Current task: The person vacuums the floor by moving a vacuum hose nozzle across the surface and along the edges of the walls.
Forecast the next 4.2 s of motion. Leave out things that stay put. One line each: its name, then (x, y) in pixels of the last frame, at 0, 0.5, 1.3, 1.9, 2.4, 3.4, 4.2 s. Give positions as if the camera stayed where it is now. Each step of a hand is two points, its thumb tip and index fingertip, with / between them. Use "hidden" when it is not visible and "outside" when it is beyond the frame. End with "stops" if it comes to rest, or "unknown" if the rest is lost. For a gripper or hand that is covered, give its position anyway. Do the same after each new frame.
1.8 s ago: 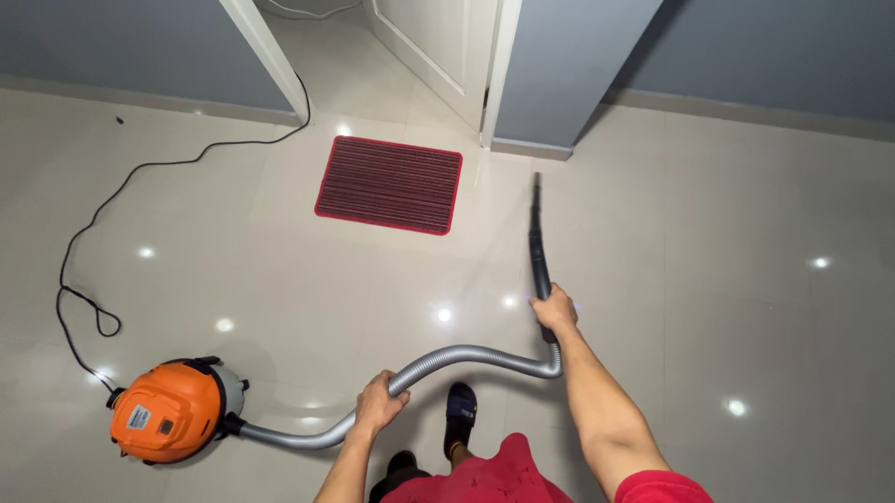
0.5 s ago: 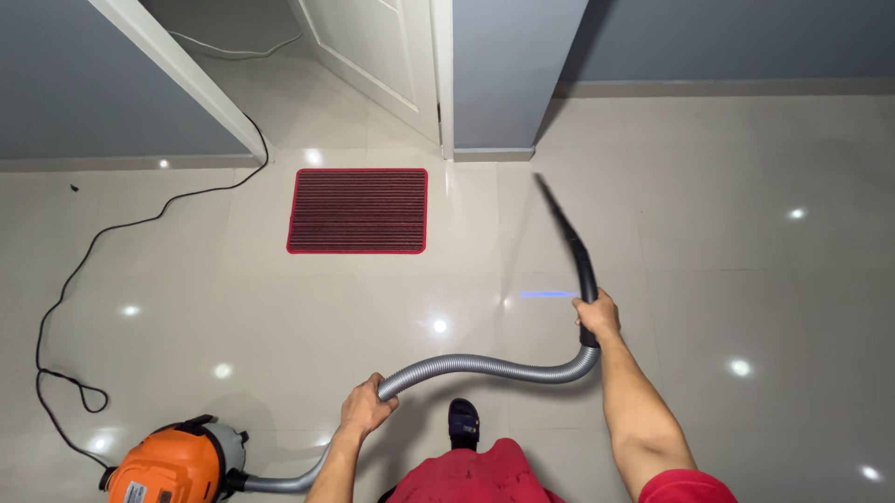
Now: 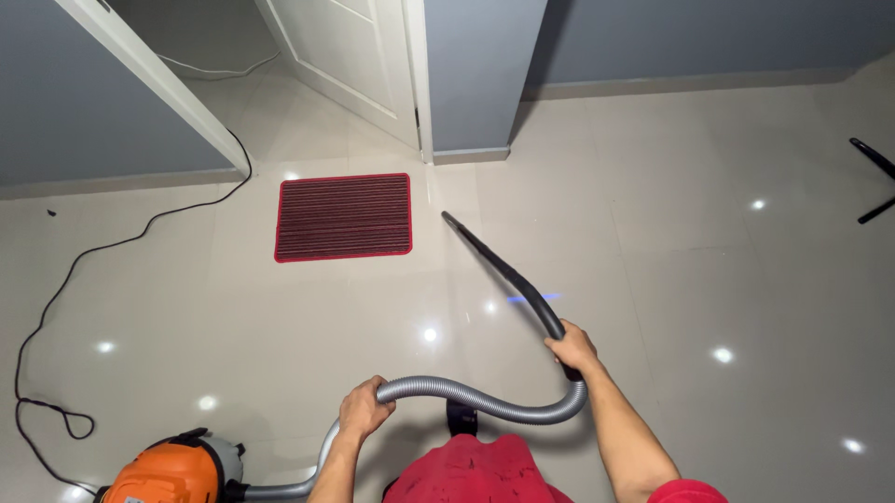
grey vacuum hose with black nozzle: (529, 415) (535, 463) (568, 477) (616, 439) (642, 442) (690, 383) (702, 328)
orange canister vacuum cleaner: (171, 472) (171, 472) (174, 479) (214, 462) (275, 448) (357, 394) (374, 402)
left hand: (389, 403)/(385, 389) (395, 430)/(386, 409) (441, 449)/(426, 434) (481, 443)/(465, 425) (521, 419)/(511, 401) (570, 348)/(555, 333) (582, 338)/(565, 327)
right hand: (549, 339)/(552, 330) (564, 384)/(570, 375) (617, 404)/(623, 399) (654, 374)/(660, 371) (670, 377)/(673, 369) (712, 327)/(716, 326) (718, 275)/(721, 273)

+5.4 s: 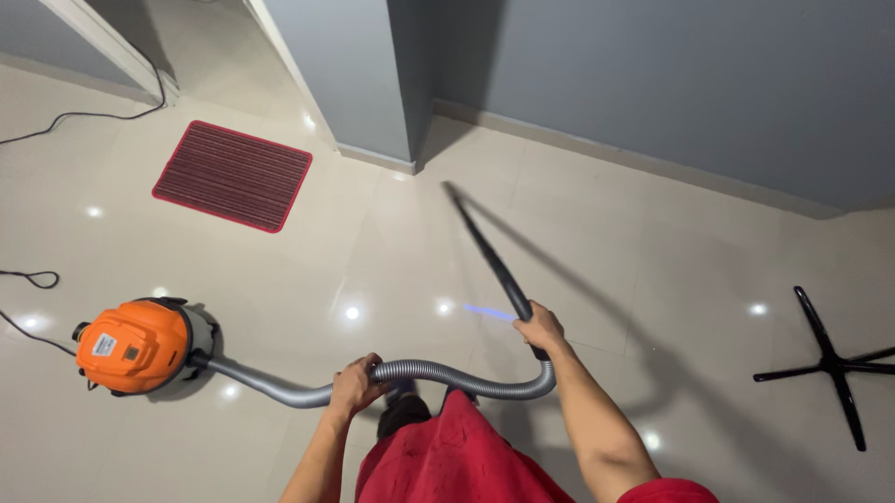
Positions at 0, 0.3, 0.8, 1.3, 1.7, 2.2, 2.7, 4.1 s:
grey vacuum hose with black nozzle: (496, 390) (505, 374) (528, 347) (562, 288) (571, 266) (552, 247) (609, 282) (534, 262)
orange canister vacuum cleaner: (143, 345) (297, 273) stops
left hand: (386, 387)/(378, 365) (391, 367)/(377, 352) (416, 316)/(404, 303) (448, 292)/(432, 284) (462, 302)/(448, 287) (471, 307)/(453, 295) (502, 298)/(486, 284) (461, 322)/(444, 313)
right hand: (516, 322)/(523, 316) (538, 303)/(545, 300) (553, 286)/(557, 282) (620, 235)/(625, 235) (612, 200)/(615, 199) (588, 170)/(590, 169) (656, 227)/(657, 227) (566, 166)/(569, 165)

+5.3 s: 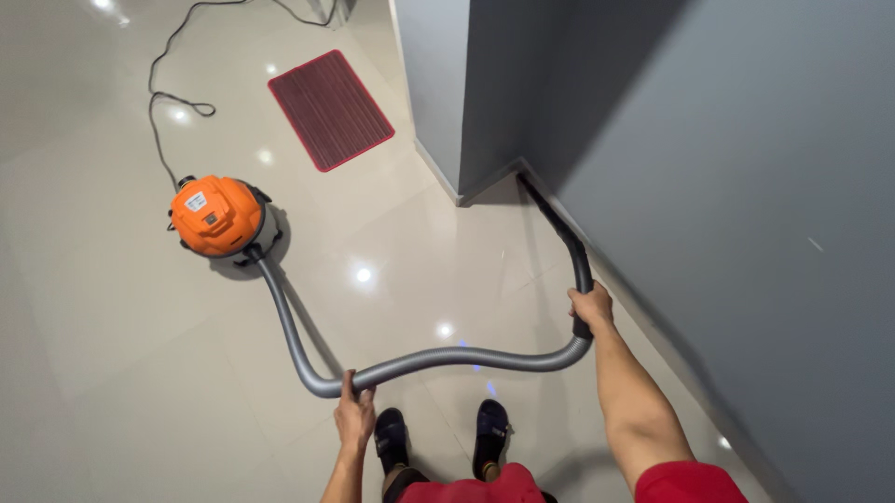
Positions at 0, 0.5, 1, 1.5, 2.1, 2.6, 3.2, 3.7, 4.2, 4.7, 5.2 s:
grey vacuum hose with black nozzle: (475, 356) (501, 423) (491, 490) (477, 500) (482, 489) (510, 451) (532, 437) (513, 411) (503, 484) outside outside
orange canister vacuum cleaner: (221, 217) (221, 217) (221, 217) (221, 217) (221, 217) (221, 217) (221, 217) (221, 217) (221, 217) (256, 274) (275, 293)
left hand: (370, 386)/(353, 370) (389, 372)/(351, 379) (389, 423)/(378, 421) (371, 439)/(370, 443) (377, 435)/(377, 439) (405, 412)/(404, 415) (421, 396)/(423, 398) (418, 395)/(423, 403) (398, 431)/(404, 445) (414, 462)/(418, 469) (446, 488)/(448, 489)
right hand: (570, 290)/(576, 291) (593, 390)/(598, 388) (600, 466)/(604, 463) (581, 433)/(586, 429) (569, 396)/(574, 388) (593, 357)/(597, 352) (608, 330)/(612, 327) (593, 306)/(599, 295) (609, 412)/(617, 404) (646, 498)/(655, 493) outside

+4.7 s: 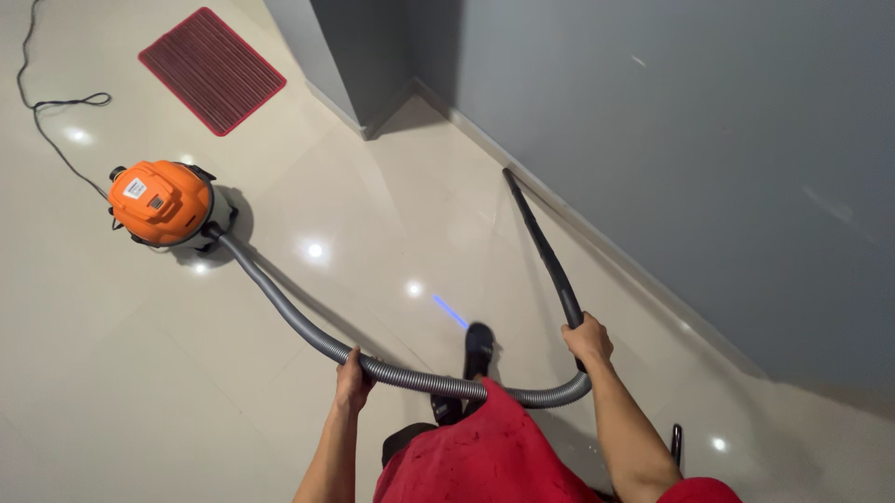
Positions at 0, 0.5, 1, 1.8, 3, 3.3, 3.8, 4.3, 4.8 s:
grey vacuum hose with black nozzle: (461, 388) (488, 431) (527, 467) outside (466, 450) (446, 444) (439, 429) (422, 425) (479, 410)
orange canister vacuum cleaner: (165, 204) (187, 217) (211, 224) (221, 224) stops
left hand: (356, 346)/(363, 354) (390, 363)/(395, 367) (411, 392)/(414, 395) (429, 430)/(425, 429) (386, 373)/(380, 370) (373, 365)/(371, 363) (362, 360)/(360, 360) (364, 357)/(366, 358) (393, 349)/(393, 357)
right hand: (564, 330)/(573, 327) (610, 388)/(613, 386) (658, 435)/(659, 436) (641, 477)/(643, 476) (574, 395)/(579, 395) (547, 388)/(551, 386) (554, 379)/(559, 379) (533, 367)/(536, 365) (594, 350)/(597, 353)

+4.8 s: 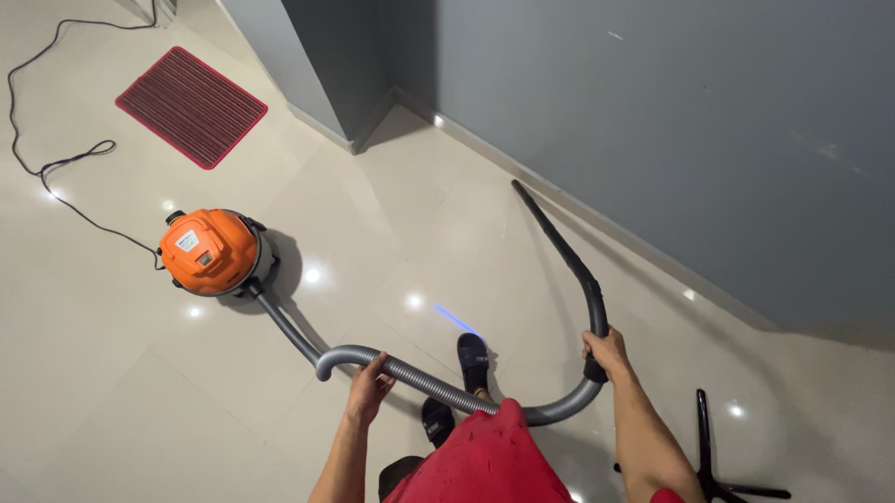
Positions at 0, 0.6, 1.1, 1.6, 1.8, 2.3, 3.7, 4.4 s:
grey vacuum hose with black nozzle: (473, 404) (465, 351) (436, 322) (464, 354) (473, 377) (499, 406) (569, 485) (547, 500)
orange canister vacuum cleaner: (214, 251) (214, 251) (214, 251) (214, 251) (214, 251) (214, 251) (230, 280) (231, 238)
left hand: (381, 353)/(383, 361) (366, 351)/(370, 358) (371, 339)/(373, 345) (376, 332)/(366, 339) (390, 337)/(377, 342) (418, 343)/(412, 347) (482, 393)/(479, 391) (486, 411)/(479, 407)
right hand: (581, 331)/(585, 334) (505, 231)/(513, 227) (441, 187)/(451, 178) (510, 251)/(524, 246) (534, 288)/(549, 286) (602, 345)/(613, 353) (671, 421)/(676, 421) (651, 447)/(659, 443)

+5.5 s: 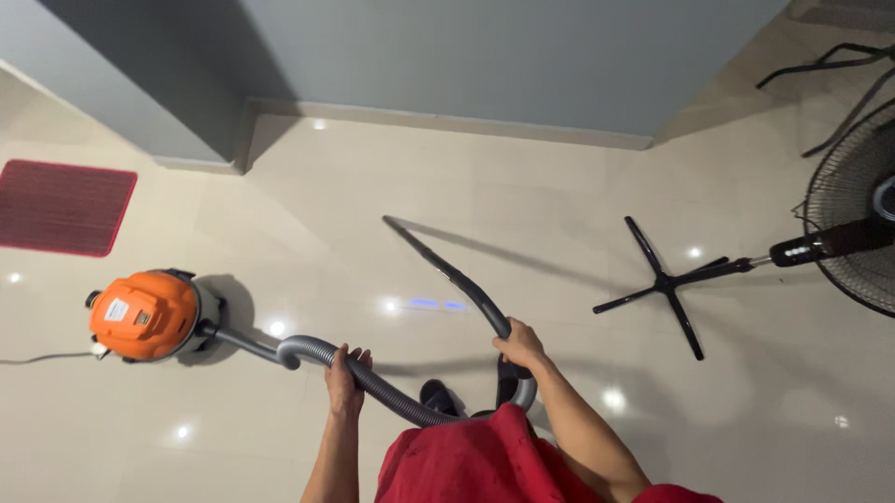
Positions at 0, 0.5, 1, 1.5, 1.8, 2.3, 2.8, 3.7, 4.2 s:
grey vacuum hose with black nozzle: (420, 415) (403, 406) (385, 416) (390, 389) (394, 377) (389, 356) (367, 336) (314, 328) (283, 344)
left hand: (344, 348)/(344, 348) (285, 375)/(297, 376) (260, 371)/(275, 372) (262, 361)/(287, 355) (251, 359)/(286, 349) (244, 389)/(277, 371) (209, 388)/(234, 377) (151, 378)/(176, 370) (142, 337)/(165, 349)
right hand: (496, 341)/(500, 333) (490, 311)/(500, 307) (452, 307)/(458, 304) (452, 287)/(459, 279) (435, 274)/(439, 270) (431, 236)/(432, 231) (389, 212)/(393, 206) (334, 207)/(340, 198) (285, 221)/(288, 214)

